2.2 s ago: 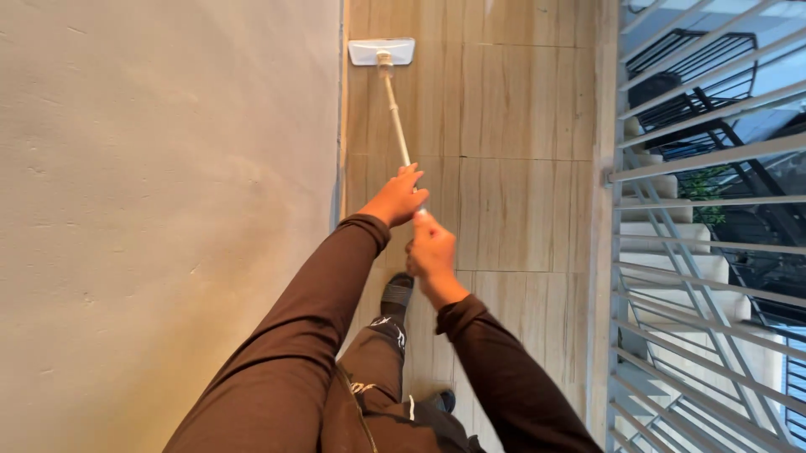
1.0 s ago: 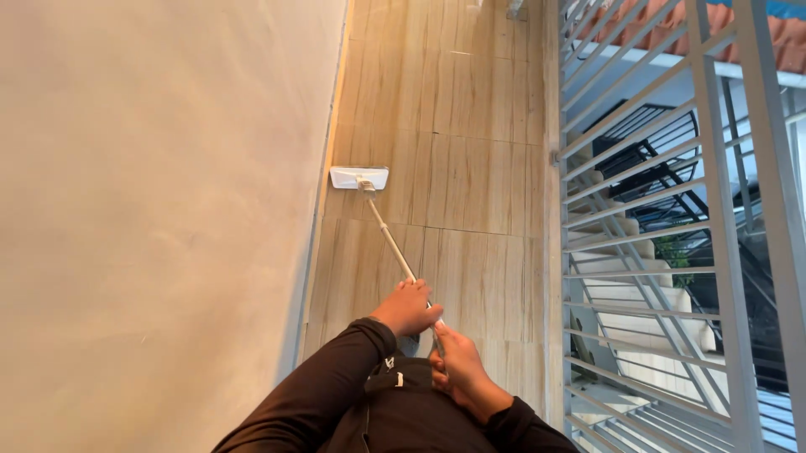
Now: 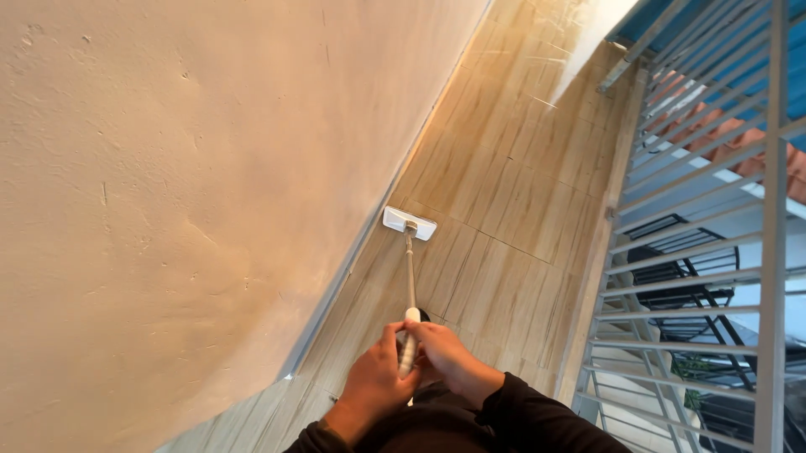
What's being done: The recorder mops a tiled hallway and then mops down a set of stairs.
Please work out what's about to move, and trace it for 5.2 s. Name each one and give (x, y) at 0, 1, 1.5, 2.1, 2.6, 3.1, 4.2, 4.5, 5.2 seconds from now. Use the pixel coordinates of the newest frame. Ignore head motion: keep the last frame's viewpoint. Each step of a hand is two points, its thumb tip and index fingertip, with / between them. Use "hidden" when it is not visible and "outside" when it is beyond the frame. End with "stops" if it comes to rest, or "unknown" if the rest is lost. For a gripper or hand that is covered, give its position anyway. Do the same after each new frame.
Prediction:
white flat mop with metal pole: (411, 255) (417, 210) (345, 381) (362, 330) (374, 317) outside (336, 351) (339, 355) outside
left hand: (426, 367)/(408, 326) (429, 300)/(422, 309) outside outside (380, 445)/outside outside outside outside outside
right hand: (413, 318)/(405, 333) (419, 281)/(415, 279) outside (364, 417)/(355, 414) (375, 395)/(379, 402) outside outside/(326, 449) outside/(325, 452) outside

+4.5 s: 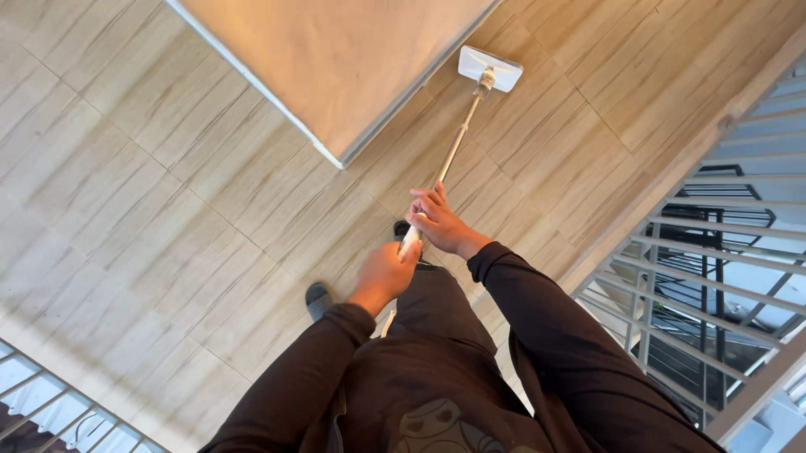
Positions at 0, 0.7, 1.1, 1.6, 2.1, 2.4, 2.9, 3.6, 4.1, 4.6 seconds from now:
white flat mop with metal pole: (463, 128) (277, 307) (302, 292) (479, 227) (545, 163) (604, 113) (719, 31) (718, 42) (665, 144) (766, 63)
left hand: (418, 249)/(404, 261) outside (197, 421)/(172, 440) (418, 324)/(389, 342) (463, 270)/(434, 293) (527, 213)/(495, 233) (642, 125)/(617, 148) (660, 139)/(645, 166) (582, 262)/(553, 289) (724, 156)/(690, 175)
right hand: (409, 221)/(411, 220) (196, 422)/(211, 401) (209, 381)/(228, 360) (407, 277)/(406, 278) (459, 242)/(456, 242) (515, 185)/(509, 195) (630, 109)/(628, 121) (622, 138)/(614, 140) (621, 222)/(597, 229) (671, 147)/(663, 151)

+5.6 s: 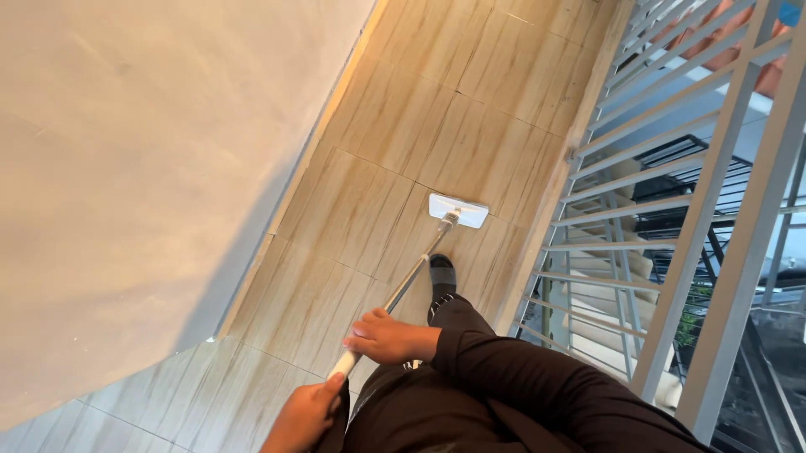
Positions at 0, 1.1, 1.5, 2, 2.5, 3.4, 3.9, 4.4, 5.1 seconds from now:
white flat mop with metal pole: (424, 258) (561, 122) (554, 165) (521, 297) (566, 274) (587, 155) (572, 217) (514, 353) (525, 439)
left hand: (339, 376)/(331, 411) (533, 205)/(528, 230) (527, 248)/(527, 276) (520, 387)/(507, 420) (557, 389)/(545, 411) (560, 261)/(551, 273) (551, 340)/(540, 348) outside outside
right hand: (350, 345)/(358, 350) (521, 200)/(520, 200) (511, 230)/(510, 239) (498, 335)/(496, 352) (540, 340)/(539, 343) (559, 221)/(554, 228) (533, 291)/(533, 299) (472, 419)/(468, 427) outside

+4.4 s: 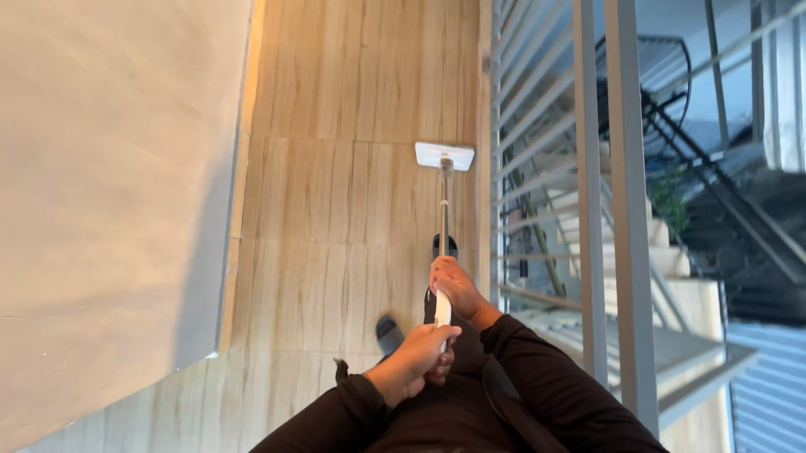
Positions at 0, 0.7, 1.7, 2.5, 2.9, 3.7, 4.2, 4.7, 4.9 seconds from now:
white flat mop with metal pole: (445, 204) (480, 272) outside outside outside (442, 329) (387, 184) (393, 302) (403, 392)
left hand: (457, 330)/(446, 341) (486, 412)/(468, 422) outside outside outside (486, 438)/(481, 406) (403, 263)/(401, 248) (422, 413)/(421, 383) outside
right hand: (435, 283)/(437, 294) (463, 346)/(459, 361) outside outside outside outside (401, 292)/(398, 305) (421, 447)/outside outside

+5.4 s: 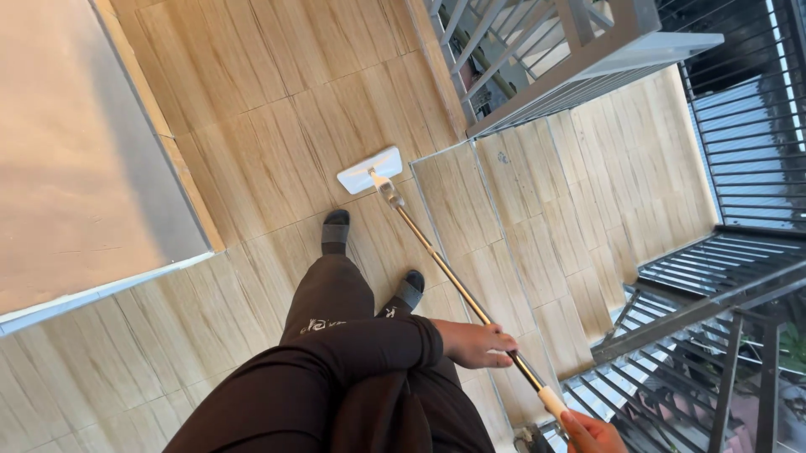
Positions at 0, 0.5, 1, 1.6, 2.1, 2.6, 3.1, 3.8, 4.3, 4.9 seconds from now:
white flat mop with metal pole: (431, 250) (286, 81) (229, 42) (380, 297) (337, 268) (158, 71) (187, 145) (287, 333) (151, 183) (80, 100)
left hand: (508, 369)/(517, 355) (368, 180)/(355, 154) (301, 138)/(295, 117) (434, 429)/(451, 400) (384, 394)/(399, 363) (247, 170)/(236, 140) (263, 248)/(262, 217) outside/(338, 436) (228, 275)/(218, 242) (172, 190)/(166, 169)
right hand: (559, 412)/(548, 411) (370, 197)/(377, 218) (298, 159)/(296, 175) outside (439, 432)/(433, 429) (238, 188)/(241, 201) (263, 274)/(262, 281) outside (205, 324)/(215, 332) (159, 201)/(165, 217)

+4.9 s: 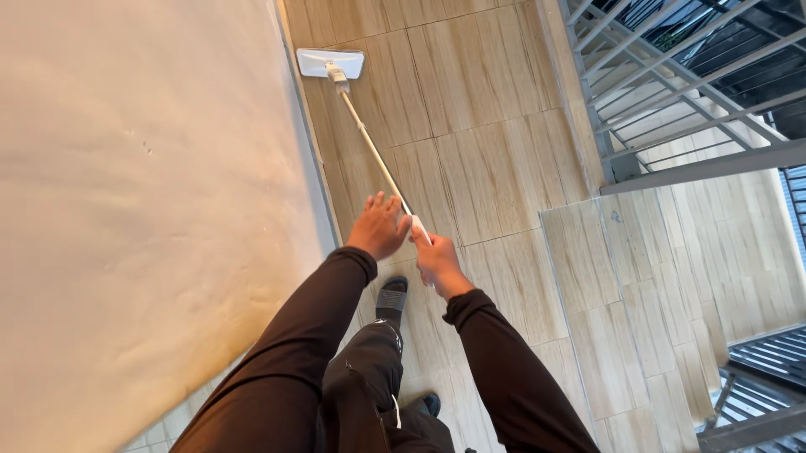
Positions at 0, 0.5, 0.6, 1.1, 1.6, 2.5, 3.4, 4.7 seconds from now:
white flat mop with metal pole: (361, 127) (403, 318) (414, 361) (431, 399) (368, 241) (409, 395) (410, 451) (588, 373)
left hand: (407, 216)/(397, 196) (461, 433)/(458, 398) outside/(478, 452) outside (411, 354)/(403, 322) outside outside outside/(554, 451)
right hand: (416, 227)/(408, 242) outside outside outside (410, 389)/(403, 393) outside outside outside

